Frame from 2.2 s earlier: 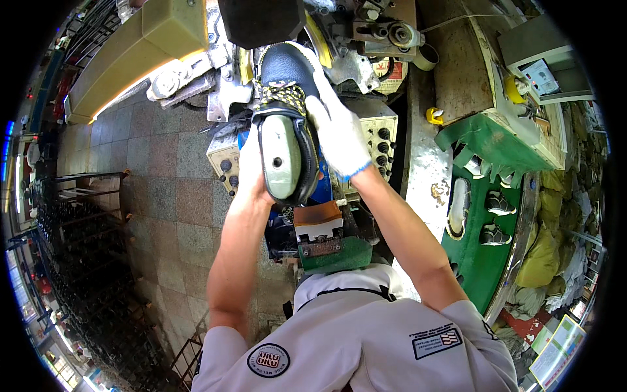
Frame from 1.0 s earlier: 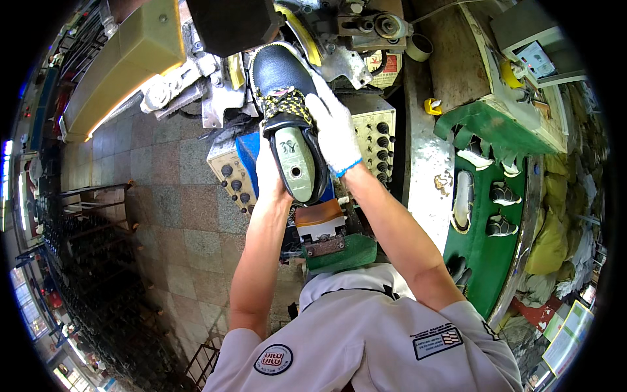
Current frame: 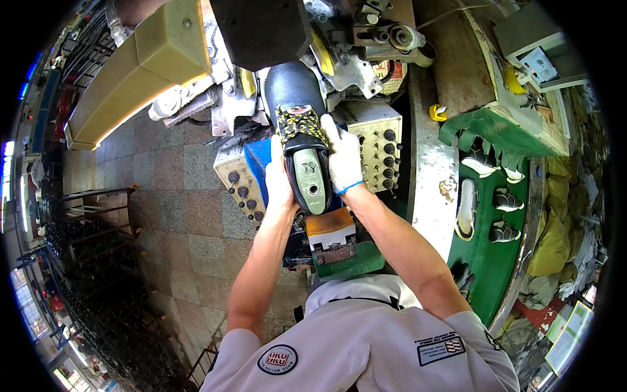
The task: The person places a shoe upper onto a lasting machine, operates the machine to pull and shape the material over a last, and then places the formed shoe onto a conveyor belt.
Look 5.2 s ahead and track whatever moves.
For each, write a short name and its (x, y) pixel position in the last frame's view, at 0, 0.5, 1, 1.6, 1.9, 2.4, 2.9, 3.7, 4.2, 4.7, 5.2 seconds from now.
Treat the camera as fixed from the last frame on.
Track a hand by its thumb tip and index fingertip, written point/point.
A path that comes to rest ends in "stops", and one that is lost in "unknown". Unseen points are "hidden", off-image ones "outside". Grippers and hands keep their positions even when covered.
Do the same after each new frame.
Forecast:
black shoe with yellow laces on a last: (301, 135) (301, 139) (302, 159) (302, 159) (302, 159) (302, 159) (302, 159) (302, 159) (302, 159) (302, 159) hidden
black shoe with yellow laces on a last: hidden hidden (299, 213) (269, 268) (396, 278) (477, 260) (478, 287) hidden hidden hidden hidden
black shoe with yellow laces on a size 40 last: (466, 209) (466, 209) (466, 209) (466, 209) (466, 209) (466, 209) (460, 210) (476, 212) (357, 188) (306, 137) (301, 136)
left hand: (273, 142)/(295, 136) (277, 142)/(300, 142) (318, 216)/(302, 217) (285, 277)/(273, 254) (332, 255)/(328, 232) (450, 236)/(443, 224) (433, 240)/(429, 229) (489, 238)/(471, 199) (309, 155)/(309, 147) (269, 127)/(251, 111) (271, 134)/(296, 130)
right hand: (325, 118)/(313, 132) (331, 119)/(321, 130) (420, 200)/(414, 192) (416, 224)/(397, 196) (400, 214)/(367, 201) (479, 237)/(479, 225) (456, 223)/(472, 213) (491, 215)/(464, 190) (383, 165)/(359, 164) (328, 108)/(317, 103) (321, 108)/(313, 105)

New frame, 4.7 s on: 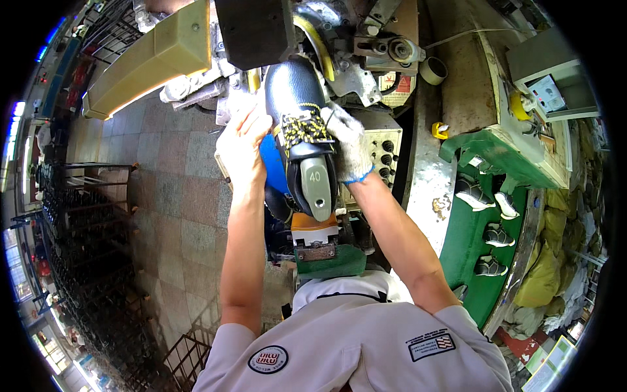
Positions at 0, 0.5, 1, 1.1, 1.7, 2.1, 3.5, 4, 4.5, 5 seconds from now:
black shoe with yellow laces on a last: (278, 204) hidden hidden hidden hidden hidden (286, 206) (281, 205) (327, 241) (440, 261)
left hand: (268, 123)/(254, 107) (270, 131)/(295, 130) (268, 121)/(294, 135) (268, 126)/(296, 139) (272, 128)/(301, 140) (273, 128)/(301, 146) (296, 219)/(279, 216) (299, 214)/(281, 211) (318, 286)/(276, 260) (440, 232)/(438, 230)
right hand: (325, 112)/(316, 107) (319, 111)/(313, 108) (325, 118)/(310, 121) (323, 119)/(310, 124) (325, 117)/(312, 127) (327, 116)/(314, 125) (423, 201)/(409, 195) (413, 208)/(408, 199) (326, 268)/(334, 205) (458, 250)/(446, 223)

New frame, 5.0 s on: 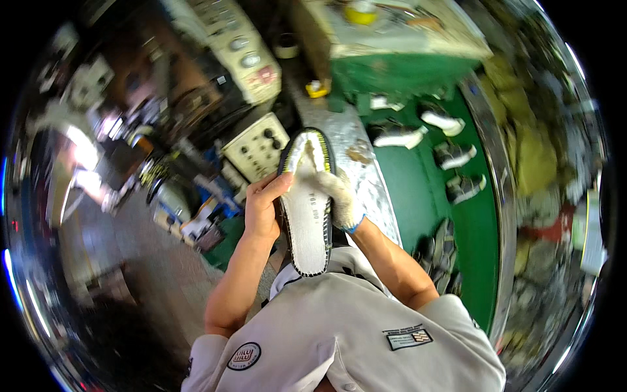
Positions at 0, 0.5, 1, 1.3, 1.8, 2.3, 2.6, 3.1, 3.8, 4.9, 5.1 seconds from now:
black shoe with yellow laces on a last: (308, 201) (428, 212) (423, 221) stops
black shoe with yellow laces on a last: (464, 187) (464, 187) (464, 190) (460, 175) (283, 173) (210, 194) (196, 195) (171, 186) (162, 181) (163, 178) (170, 185)
left hand: (283, 176)/(292, 175) (339, 204)/(332, 198) (317, 229)/(314, 231) (338, 204)/(336, 201) (244, 145)/(244, 141) (153, 168)/(169, 182) (148, 157)/(163, 168) (142, 184)/(152, 180) (155, 188)/(175, 179) (162, 191)/(174, 177) (194, 217)/(195, 212)
right hand: (320, 179)/(306, 164) (423, 194)/(429, 205) (453, 184)/(457, 196) (461, 192)/(451, 180) (314, 166)/(295, 165) (237, 182)/(222, 188) (219, 176)/(211, 179) (187, 168)/(185, 164) (176, 159)/(175, 160) (182, 161)/(184, 169) (228, 154)/(222, 156)

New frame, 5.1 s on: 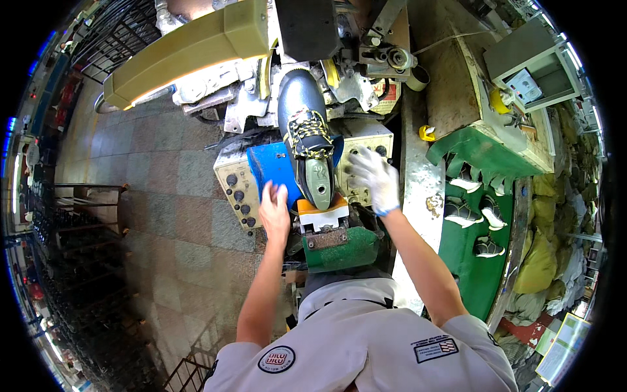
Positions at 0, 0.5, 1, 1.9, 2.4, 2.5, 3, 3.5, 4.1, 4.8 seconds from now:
black shoe with yellow laces on a size 40 last: hidden (298, 216) (304, 286) (444, 249) (435, 226) (432, 228) (417, 220) stops
black shoe with yellow laces on a last: (461, 213) (461, 213) (461, 213) (461, 213) (461, 213) (461, 213) (452, 216) (454, 210) (332, 163) (299, 137)
left hand: (281, 190)/(278, 184) (302, 237)/(284, 220) (277, 306)/(286, 274) (438, 236)/(428, 218) (419, 251)/(420, 230) (416, 248)/(411, 227) (403, 225)/(403, 211) (436, 187)/(424, 174) (297, 159)/(283, 147) (265, 140)/(289, 144)
right hand: (375, 156)/(358, 151) (408, 197)/(400, 190) (373, 236)/(332, 211) (464, 228)/(457, 228) (428, 232)/(434, 223) (434, 227)/(434, 223) (450, 210)/(449, 216) (465, 216)/(448, 202) (345, 147)/(329, 141) (314, 130)/(300, 132)

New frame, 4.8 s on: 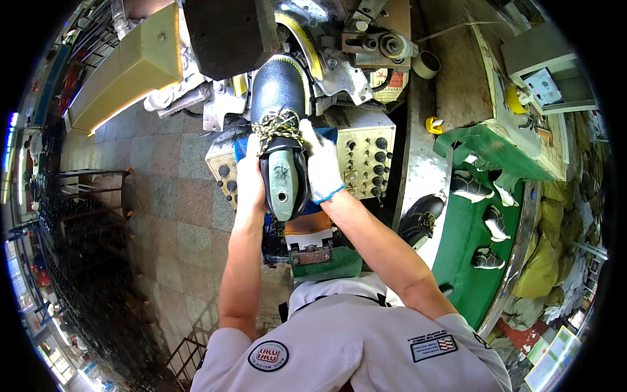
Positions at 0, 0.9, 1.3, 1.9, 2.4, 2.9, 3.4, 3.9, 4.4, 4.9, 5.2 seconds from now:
black shoe with yellow laces on a last: hidden hidden (278, 204) (269, 237) (373, 248) (455, 280) (451, 290) stops
black shoe with yellow laces on a last: (281, 137) (286, 135) (287, 153) (287, 153) (287, 153) (287, 153) hidden hidden hidden hidden hidden
black shoe with yellow laces on a last: (487, 259) (487, 259) (487, 259) (487, 259) (487, 259) (487, 259) (487, 264) (500, 263) (404, 213) (330, 190) (304, 164)
left hand: (250, 136)/(277, 139) (267, 135)/(290, 135) (288, 219)/(270, 215) (272, 256)/(265, 244) (320, 247)/(324, 246) (282, 157)/(258, 143) (250, 152)/(232, 153) (230, 198)/(225, 194) (365, 156)/(359, 153) (261, 118)/(279, 134) (244, 122)/(251, 118)
right hand: (304, 125)/(290, 127) (316, 120)/(304, 123) (410, 189)/(393, 178) (404, 212)/(390, 196) (409, 224)/(384, 206) (473, 257)/(464, 261) (479, 258)/(475, 265) (485, 269)/(483, 252) (417, 203)/(394, 190) (358, 173)/(335, 169) (334, 146)/(320, 134)

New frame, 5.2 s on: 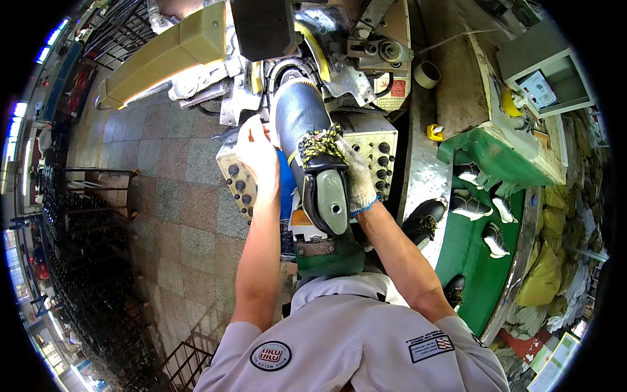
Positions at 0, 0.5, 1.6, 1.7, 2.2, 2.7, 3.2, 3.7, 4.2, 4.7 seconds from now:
black shoe with yellow laces on a last: hidden hidden hidden hidden (298, 202) (322, 210) (432, 248) (454, 278) (441, 295) (441, 295)
black shoe with yellow laces on a last: (312, 155) (294, 131) (297, 129) (296, 138) (296, 138) (296, 138) (296, 138) hidden hidden hidden
black shoe with yellow laces on a last: (495, 240) (495, 240) (495, 240) (495, 240) (495, 240) (495, 240) (495, 240) (495, 240) (494, 252) (468, 222)
left hand: (257, 119)/(263, 117) (270, 128)/(271, 112) (279, 146)/(292, 145) (282, 176)/(281, 172) (304, 216)/(292, 203) (315, 269)/(281, 238) (456, 228)/(450, 225) (446, 246)/(437, 241) (394, 252)/(388, 252) (458, 191)/(449, 178)
right hand: (339, 143)/(326, 133) (316, 125)/(313, 114) (334, 130)/(326, 130) (361, 151)/(352, 144) (409, 193)/(402, 184) (339, 240)/(328, 196) (471, 244)/(461, 216) (480, 256)/(471, 257) (491, 245)/(485, 254) (468, 227)/(457, 213)

